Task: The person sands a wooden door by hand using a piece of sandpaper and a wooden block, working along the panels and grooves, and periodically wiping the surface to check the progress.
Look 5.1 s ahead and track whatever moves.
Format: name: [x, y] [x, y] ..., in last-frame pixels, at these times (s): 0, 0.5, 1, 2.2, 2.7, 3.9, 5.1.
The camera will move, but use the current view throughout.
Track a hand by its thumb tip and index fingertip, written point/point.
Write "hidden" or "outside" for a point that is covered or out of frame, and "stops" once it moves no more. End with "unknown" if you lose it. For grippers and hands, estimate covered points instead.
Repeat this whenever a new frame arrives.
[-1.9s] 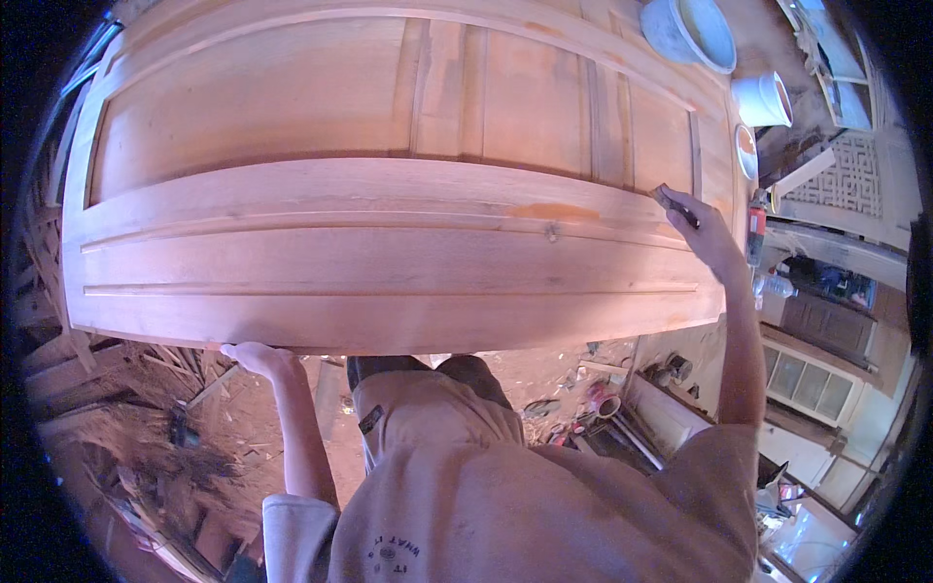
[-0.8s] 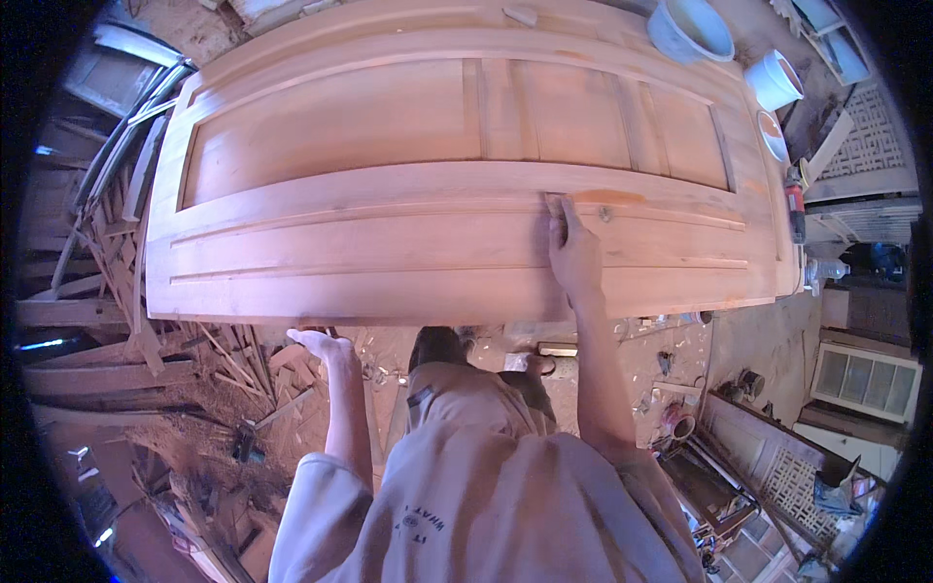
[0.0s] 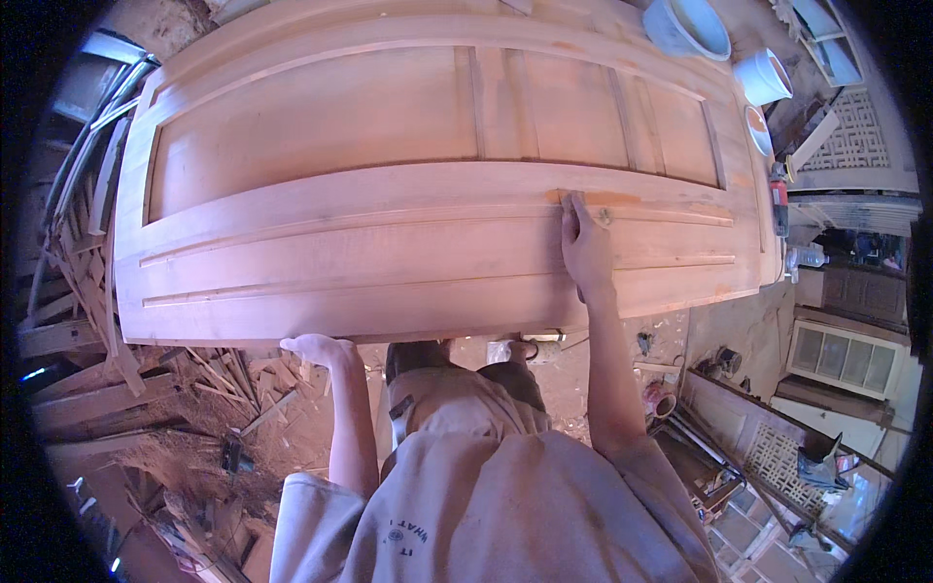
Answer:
putty knife with dark handle: [573, 223] [570, 207] [573, 221] [511, 283] [464, 234] [410, 238] [374, 256]
left hand: [280, 337]/[293, 311] [282, 339]/[295, 308] [283, 341]/[298, 319] [270, 357]/[284, 337] [209, 351]/[229, 337] stops
right hand: [566, 215]/[573, 198] [562, 213]/[550, 199] [550, 209]/[549, 183] [499, 263]/[511, 235] [453, 233]/[465, 206] [402, 247]/[420, 212] [366, 264]/[377, 231]

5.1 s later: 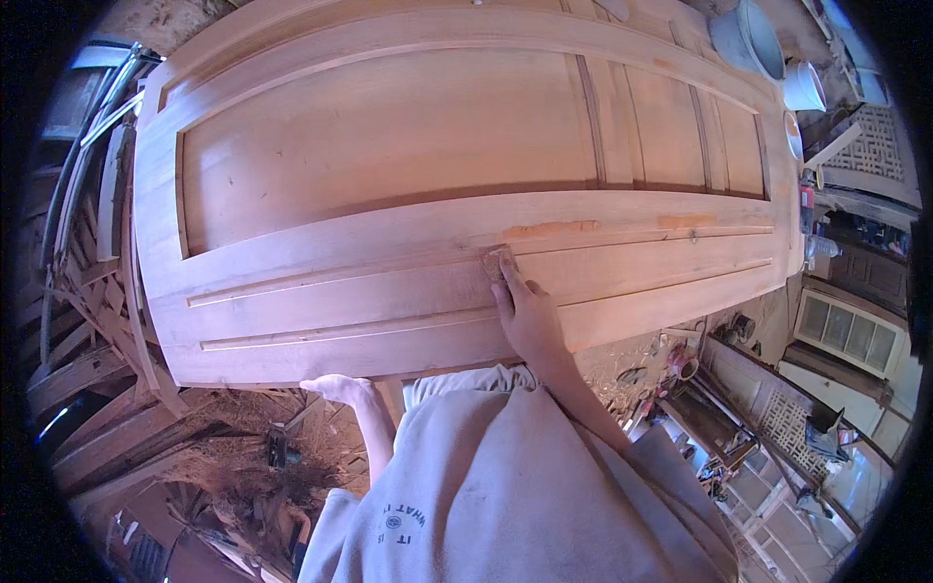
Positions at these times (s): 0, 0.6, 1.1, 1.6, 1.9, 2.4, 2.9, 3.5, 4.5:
putty knife with dark handle: [503, 277] [588, 239] [595, 258] [470, 267] [542, 277] [584, 283] [570, 287] [572, 303] [645, 436]
left hand: [297, 383]/[311, 362] [298, 384]/[311, 366] [298, 387]/[309, 364] [301, 384]/[315, 369] [305, 388]/[315, 367] [309, 384]/[316, 377] [316, 383]/[323, 372] [317, 380]/[327, 370] [365, 367]/[371, 362]
right hand: [496, 286]/[502, 251] [574, 243]/[582, 232] [578, 249]/[580, 217] [466, 282]/[475, 243] [540, 272]/[543, 249] [598, 243]/[581, 256] [573, 251]/[561, 267] [575, 264]/[559, 276] [666, 422]/[655, 426]

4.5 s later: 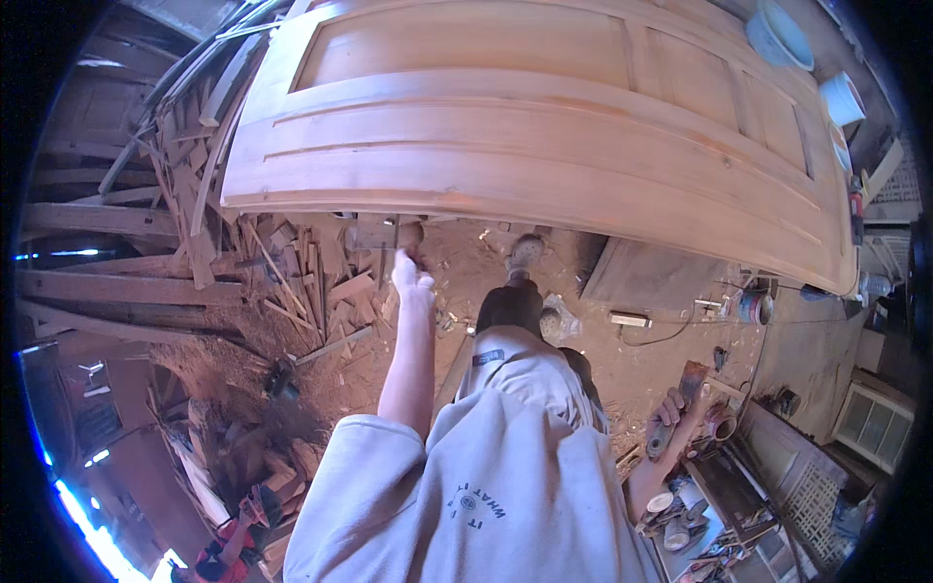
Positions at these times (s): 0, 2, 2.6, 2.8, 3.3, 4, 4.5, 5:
putty knife with dark handle: [675, 407] [785, 319] [779, 295] [779, 301] [799, 296] [792, 307] [773, 295] [801, 292]
left hand: [400, 243]/[407, 242] [741, 212]/[740, 187] [744, 214]/[740, 195] stops
right hand: [702, 393]/[688, 393] [781, 316]/[794, 308] [773, 292]/[788, 284] [773, 303]/[786, 293] [794, 307]/[796, 285] [789, 309]/[798, 295] [766, 294]/[782, 289] [798, 305]/[797, 282]

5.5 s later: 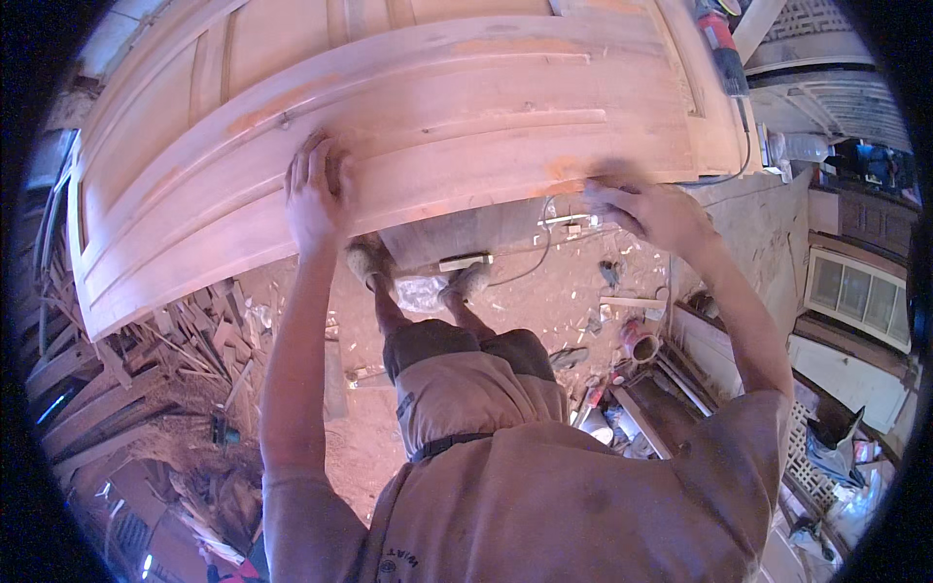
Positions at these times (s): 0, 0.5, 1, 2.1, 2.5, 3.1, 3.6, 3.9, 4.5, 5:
putty knife with dark handle: [612, 195] [555, 215] [580, 252] [585, 215] [564, 210] [591, 218] [584, 205] [606, 198] [591, 331] [634, 292]
left hand: [344, 161]/[330, 141] [344, 161]/[327, 142] [343, 161]/[328, 142] [348, 159]/[333, 140] [351, 159]/[334, 139] [347, 159]/[335, 140] [344, 159]/[330, 141] [346, 158]/[332, 140] [357, 161]/[340, 142] [424, 144]/[403, 110]
right hand: [614, 215]/[592, 185] [541, 218]/[574, 192] [566, 250]/[586, 236] [581, 221]/[590, 201] [557, 213]/[573, 205] [585, 220]/[598, 207] [574, 204]/[590, 198] [595, 199]/[610, 193] [595, 318]/[608, 307] [643, 284]/[637, 281]

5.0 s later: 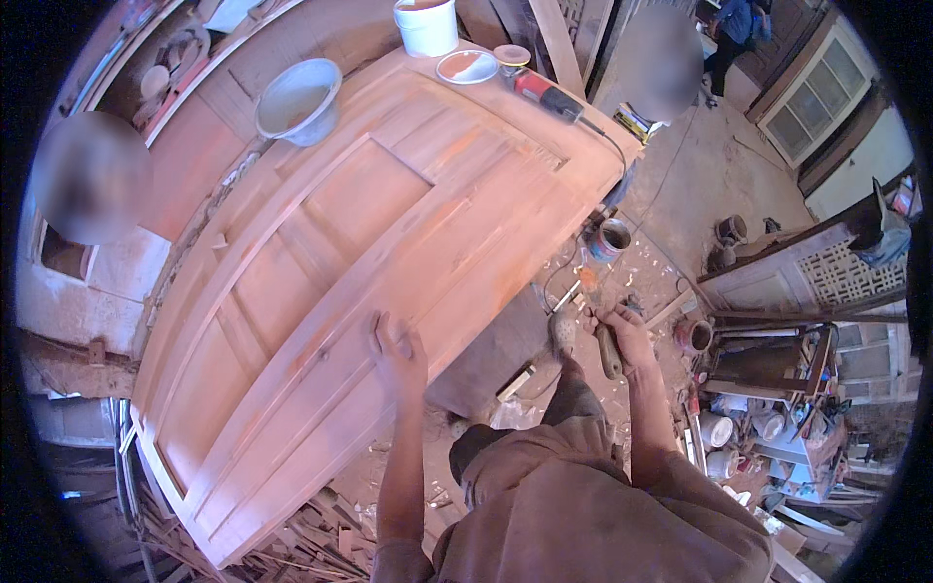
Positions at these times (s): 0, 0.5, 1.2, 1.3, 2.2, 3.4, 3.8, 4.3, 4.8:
putty knife with dark handle: [601, 321] [577, 128] [429, 8] [432, 10] [609, 213] [611, 222] [617, 235] [635, 170] [609, 194]
left hand: [410, 329]/[385, 316] [414, 238]/[383, 233] [417, 245]/[389, 239] [418, 244]/[390, 237] [405, 230]/[385, 223] stops
right hand: [602, 311]/[597, 312] [577, 121]/[567, 120] [433, 6]/[429, 4] [437, 9]/[435, 8] [607, 197]/[595, 220] [607, 226]/[620, 231] [616, 240]/[627, 242] [631, 167]/[631, 170] [607, 190]/[610, 187]

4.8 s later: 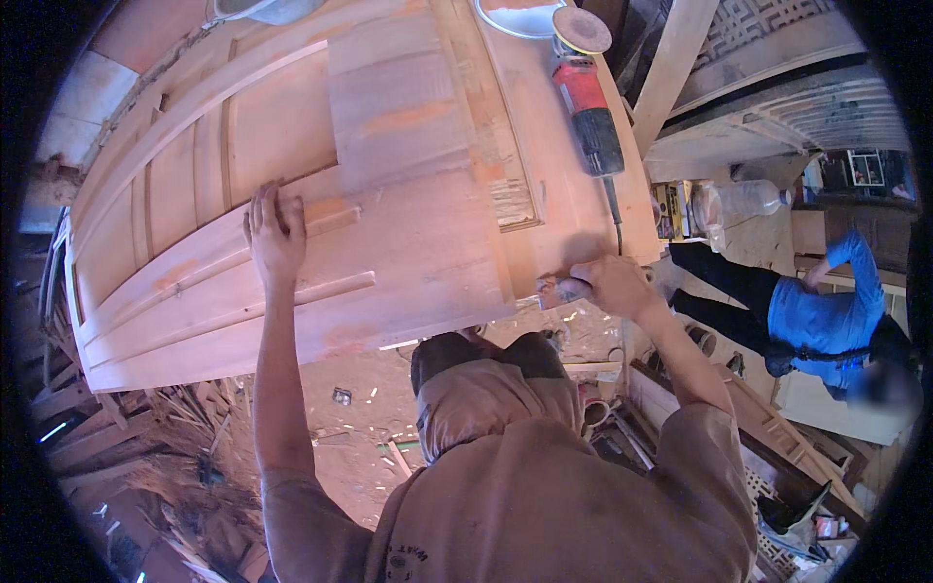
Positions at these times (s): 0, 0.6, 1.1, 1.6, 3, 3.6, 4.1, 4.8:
putty knife with dark handle: [570, 289] outside outside outside outside outside outside [715, 90]
left hand: [295, 200]/[276, 182] [295, 212]/[271, 193] [306, 229]/[280, 208] [302, 234]/[275, 213] [305, 218]/[281, 198] [303, 217]/[280, 197] [303, 213]/[280, 193] [299, 201]/[276, 186]
right hand: [570, 285]/[580, 280] outside outside outside outside outside outside [722, 77]/[687, 58]

